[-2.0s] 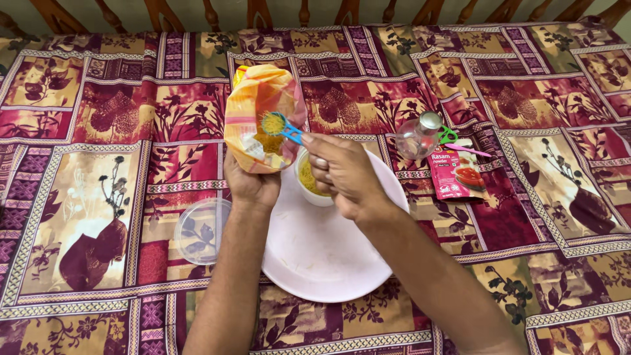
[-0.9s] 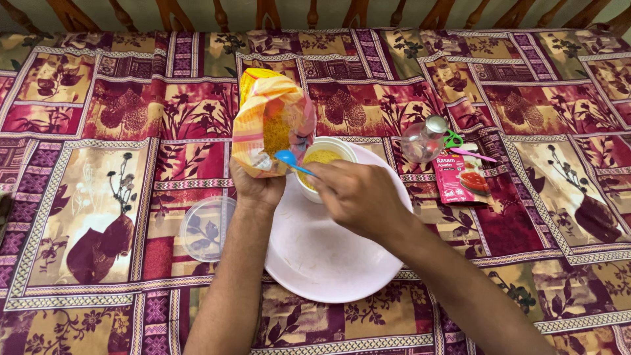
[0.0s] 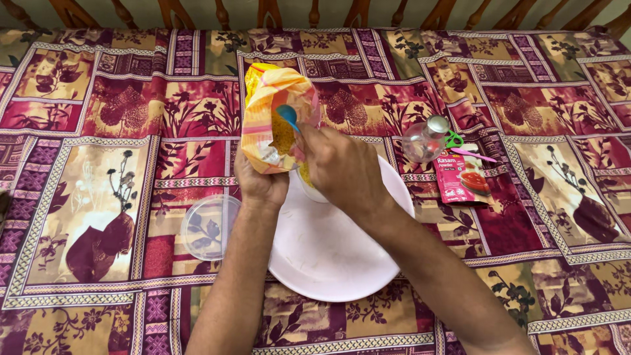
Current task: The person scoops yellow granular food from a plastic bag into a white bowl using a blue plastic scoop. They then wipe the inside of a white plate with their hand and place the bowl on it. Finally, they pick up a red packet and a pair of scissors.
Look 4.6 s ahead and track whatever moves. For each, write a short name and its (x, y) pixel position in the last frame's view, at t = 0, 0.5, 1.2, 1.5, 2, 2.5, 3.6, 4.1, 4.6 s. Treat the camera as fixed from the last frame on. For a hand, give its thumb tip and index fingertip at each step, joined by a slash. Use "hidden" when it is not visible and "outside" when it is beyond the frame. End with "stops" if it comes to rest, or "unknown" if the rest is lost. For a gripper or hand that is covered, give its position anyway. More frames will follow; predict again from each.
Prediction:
yellow and orange plastic food bag: (278, 116) (282, 116) (291, 110) (296, 109) (281, 111) (264, 109) (286, 124) (282, 115) (298, 118)
blue plastic scoop: (293, 123) (291, 128) (296, 128) (299, 128) (303, 128) (328, 122) (297, 162) (289, 142) (309, 132)
left hand: (246, 133)/(261, 117) (237, 128)/(262, 113) (243, 127)/(268, 115) (248, 128)/(270, 116) (239, 126)/(265, 106) (235, 130)/(252, 109) (247, 127)/(274, 108) (248, 131)/(268, 116) (248, 127)/(276, 111)
right hand: (304, 143)/(303, 128) (303, 148)/(299, 134) (300, 142)/(288, 143) (311, 141)/(302, 149) (315, 132)/(309, 145) (352, 133)/(347, 138) (307, 173)/(305, 164) (304, 161)/(299, 140) (310, 153)/(312, 138)

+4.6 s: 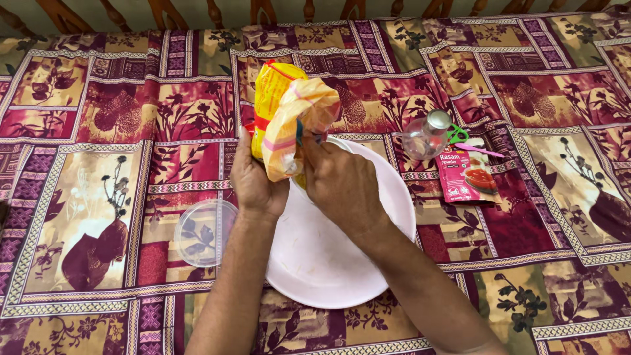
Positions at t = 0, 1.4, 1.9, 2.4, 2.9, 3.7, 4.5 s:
yellow and orange plastic food bag: (291, 118) (278, 114) (268, 112) (262, 112) (278, 119) (277, 116) (297, 116)
blue plastic scoop: (301, 133) (303, 134) (327, 129) (341, 159) (300, 161) (295, 135) (319, 148)
left hand: (240, 130)/(269, 112) (236, 133)/(263, 112) (232, 131)/(258, 108) (228, 131)/(251, 108) (238, 130)/(268, 110) (240, 132)/(264, 113) (248, 133)/(282, 117)
right hand: (302, 155)/(305, 140) (318, 137)/(313, 150) (348, 132)/(358, 144) (350, 168)/(347, 162) (311, 172)/(302, 159) (307, 156)/(301, 135) (306, 148)/(299, 140)

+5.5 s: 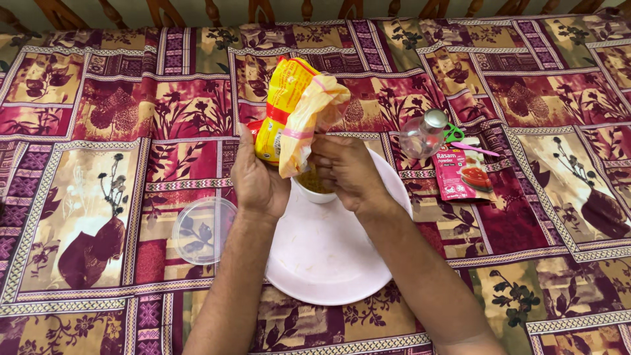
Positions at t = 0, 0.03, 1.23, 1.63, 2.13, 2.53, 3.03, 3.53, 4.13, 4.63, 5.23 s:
yellow and orange plastic food bag: (296, 114) (296, 114) (258, 113) (261, 113) (281, 122) (283, 120) (289, 119) (290, 117) (297, 118) (284, 118) (284, 120)
blue plastic scoop: hidden hidden (348, 144) (349, 138) (291, 162) (286, 141) (302, 140) hidden hidden (304, 139) (313, 135)
left hand: (238, 129)/(271, 113) (237, 129)/(270, 113) (218, 133)/(245, 109) (226, 129)/(248, 106) (234, 128)/(266, 107) (239, 131)/(265, 112) (233, 131)/(266, 112) (235, 131)/(272, 112) (237, 134)/(273, 115) (233, 132)/(269, 111) (240, 136)/(269, 115)
right hand: (313, 142)/(319, 152) (314, 142)/(320, 151) (358, 150)/(352, 152) (356, 149)/(351, 136) (305, 176)/(299, 162) (304, 167)/(297, 147) (305, 162)/(308, 147) (301, 155)/(293, 159) (315, 146)/(325, 151) (315, 140)/(308, 150) (327, 136)/(321, 144)

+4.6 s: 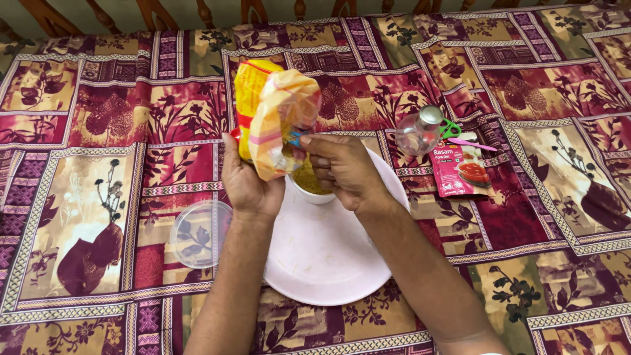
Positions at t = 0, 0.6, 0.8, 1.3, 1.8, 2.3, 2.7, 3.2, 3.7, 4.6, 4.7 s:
yellow and orange plastic food bag: (276, 117) (276, 119) (275, 121) (254, 116) (240, 116) (244, 115) (266, 116) (284, 121) stops
blue plastic scoop: (296, 138) (304, 134) (305, 135) (340, 144) (311, 156) (313, 148) (304, 147) (295, 144) (287, 141) hidden hidden
small white bowl: (315, 175) (315, 175) (315, 175) (315, 175) (310, 168) (300, 173) stops
left hand: (224, 134)/(260, 111) (232, 137)/(261, 115) (238, 139)/(261, 116) (222, 136)/(241, 114) (212, 138)/(226, 113) (210, 135)/(226, 109) (224, 127)/(259, 105) (228, 125)/(267, 107) (222, 127)/(261, 107) stops
right hand: (307, 139)/(301, 150) (319, 134)/(313, 143) (323, 136)/(321, 144) (351, 151)/(347, 153) (323, 164)/(315, 156) (321, 158)/(316, 149) (316, 163)/(310, 148) (306, 163)/(291, 148) (300, 158)/(294, 136) (292, 157)/(287, 164) (292, 153)/(296, 163)

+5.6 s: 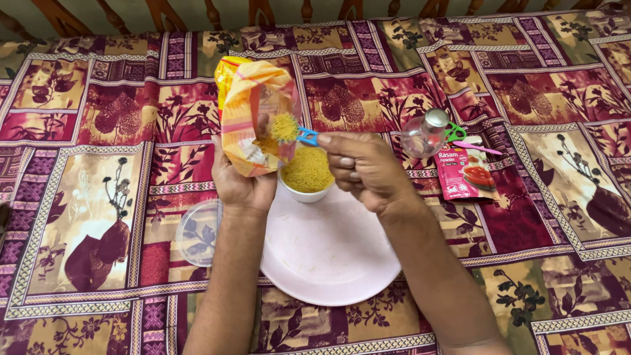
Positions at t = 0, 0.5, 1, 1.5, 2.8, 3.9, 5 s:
yellow and orange plastic food bag: (258, 115) (246, 115) (254, 118) (272, 120) (269, 119) (242, 120) (308, 138)
blue plastic scoop: (306, 136) (324, 154) (322, 159) (306, 154) (291, 146) (329, 147) (349, 170)
left hand: (212, 137)/(242, 110) (213, 135)/(231, 110) (209, 130)/(245, 103) (211, 126)/(257, 100) (213, 131)/(254, 103) (215, 130)/(231, 104) (245, 131)/(268, 113)
right hand: (328, 138)/(319, 144) (336, 162)/(331, 156) (342, 169)/(333, 164) (324, 167)/(313, 152) (304, 148)/(304, 154) (345, 158)/(336, 151) (345, 178)/(341, 173)

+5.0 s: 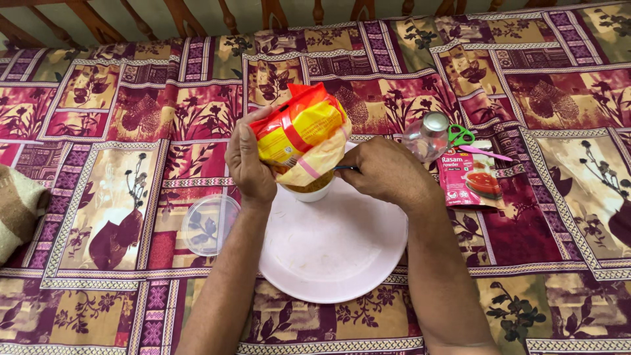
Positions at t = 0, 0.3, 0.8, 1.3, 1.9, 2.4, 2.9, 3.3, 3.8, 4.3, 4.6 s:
yellow and orange plastic food bag: (301, 135) (305, 137) (306, 138) (297, 141) (283, 133) (251, 125) (262, 124) (270, 113) (273, 115) (295, 118) (306, 127)
blue plastic scoop: (343, 168) (349, 168) (351, 168) (345, 167) (336, 166) (327, 106) (320, 111) (333, 102) (347, 92) (361, 84) (373, 79)
left hand: (238, 128)/(263, 111) (244, 130)/(266, 113) (254, 135)/(264, 120) (247, 131)/(255, 122) (220, 125)/(237, 114) (228, 124)/(256, 110) (226, 127)/(251, 103) (274, 141)/(235, 96) (262, 139)/(226, 109) (282, 143)/(252, 115) (287, 153)/(265, 130)
right hand: (338, 175)/(337, 171) (342, 176)/(345, 173) (348, 178)/(345, 173) (346, 176)/(346, 169) (344, 173)/(340, 162) (347, 131)/(326, 108) (296, 150)/(313, 161) (310, 140)/(319, 146) (321, 136)/(324, 134) (313, 138)/(329, 124) (325, 134)/(348, 124)

